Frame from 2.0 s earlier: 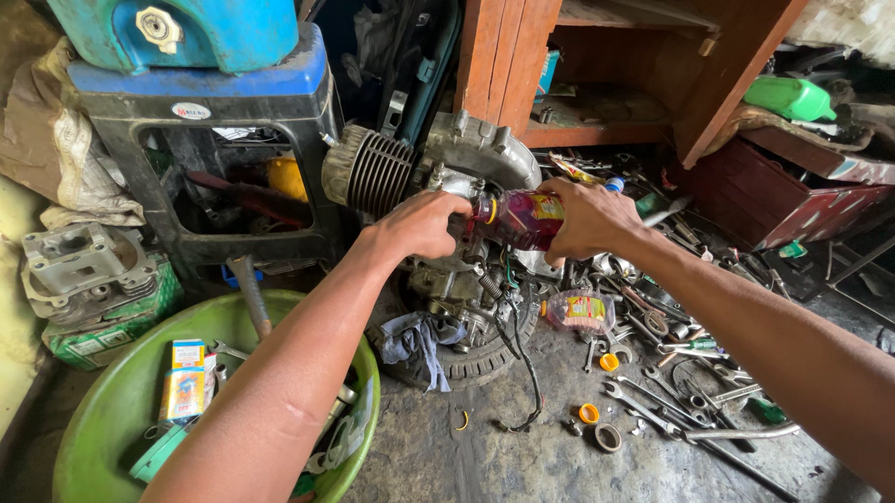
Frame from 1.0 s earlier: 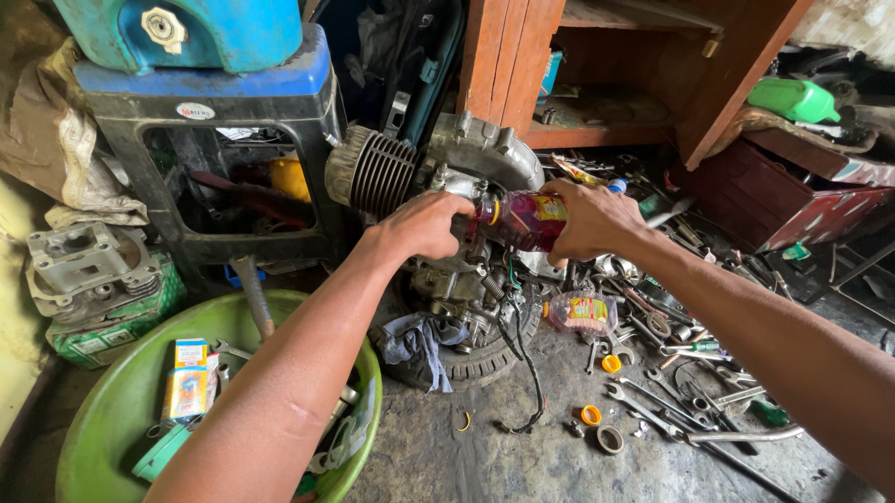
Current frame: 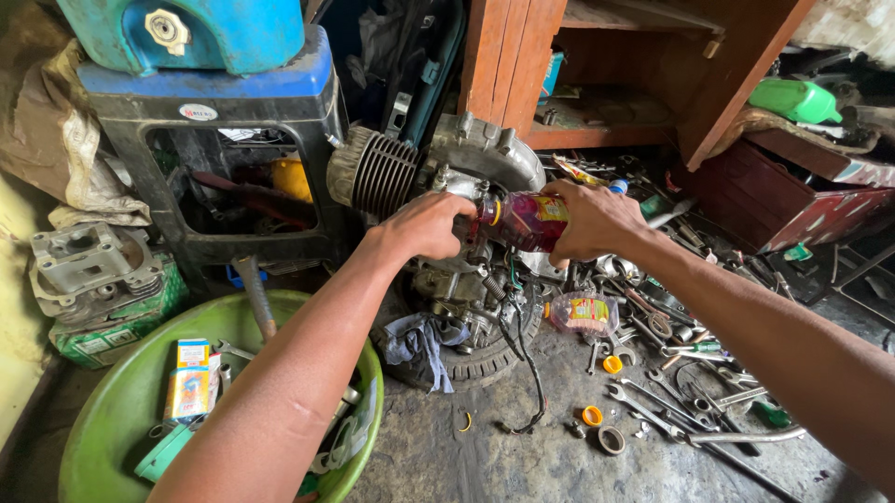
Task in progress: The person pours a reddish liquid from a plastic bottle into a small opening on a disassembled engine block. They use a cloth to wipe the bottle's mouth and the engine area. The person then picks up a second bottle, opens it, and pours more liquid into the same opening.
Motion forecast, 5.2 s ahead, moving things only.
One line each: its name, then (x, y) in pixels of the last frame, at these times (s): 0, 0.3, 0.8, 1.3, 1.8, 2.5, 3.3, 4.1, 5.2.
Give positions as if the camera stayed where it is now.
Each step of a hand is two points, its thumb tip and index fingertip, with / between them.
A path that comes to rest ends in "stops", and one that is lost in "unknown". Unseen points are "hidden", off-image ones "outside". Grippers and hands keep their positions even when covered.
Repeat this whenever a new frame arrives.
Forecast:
plastic bottle of red oil: (534, 221) (534, 223) (532, 228) (525, 222) (608, 229) (598, 330) (605, 338) (592, 354) (592, 354)
small dark metal funnel tube: (461, 225) (461, 227) (460, 227) (458, 228) (462, 237) (471, 246) (615, 274) (637, 248) hidden
left hand: (436, 245)/(472, 218) (437, 244)/(472, 218) (438, 245)/(471, 223) (433, 248)/(467, 229) (430, 250)/(464, 240) (452, 261)/(474, 236) (601, 277)/(621, 264) (618, 246)/(636, 239) (616, 257)/(617, 251)
right hand: (559, 267)/(549, 194) (557, 267)/(548, 195) (547, 280)/(547, 206) (538, 277)/(550, 205) (585, 281)/(599, 213) (568, 364)/(590, 317) (577, 375)/(591, 314) (670, 324)/(662, 311) (649, 292)/(657, 292)

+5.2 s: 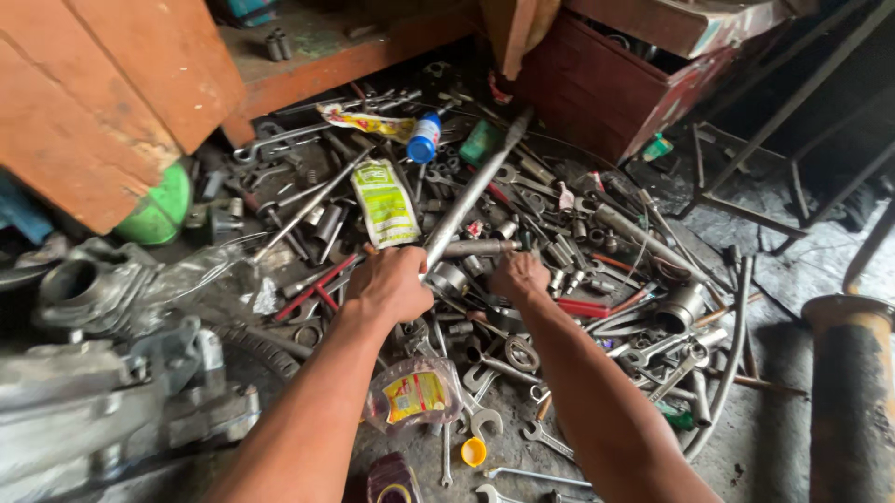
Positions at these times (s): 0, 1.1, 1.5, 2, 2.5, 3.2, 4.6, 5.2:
plastic bottle of red oil: (393, 482) (393, 482) (393, 482) (367, 500) (365, 484) (122, 482) outside outside
small dark metal funnel tube: hidden (391, 294) (149, 480) outside outside outside outside outside
left hand: (414, 295)/(418, 276) (368, 324)/(395, 279) outside/(169, 420) outside outside outside outside outside
right hand: (497, 272)/(509, 264) (524, 247)/(517, 242) (453, 305)/(458, 317) outside/(370, 415) (371, 489)/(376, 402) (181, 479)/(164, 303) outside/(86, 437) outside/(63, 454)

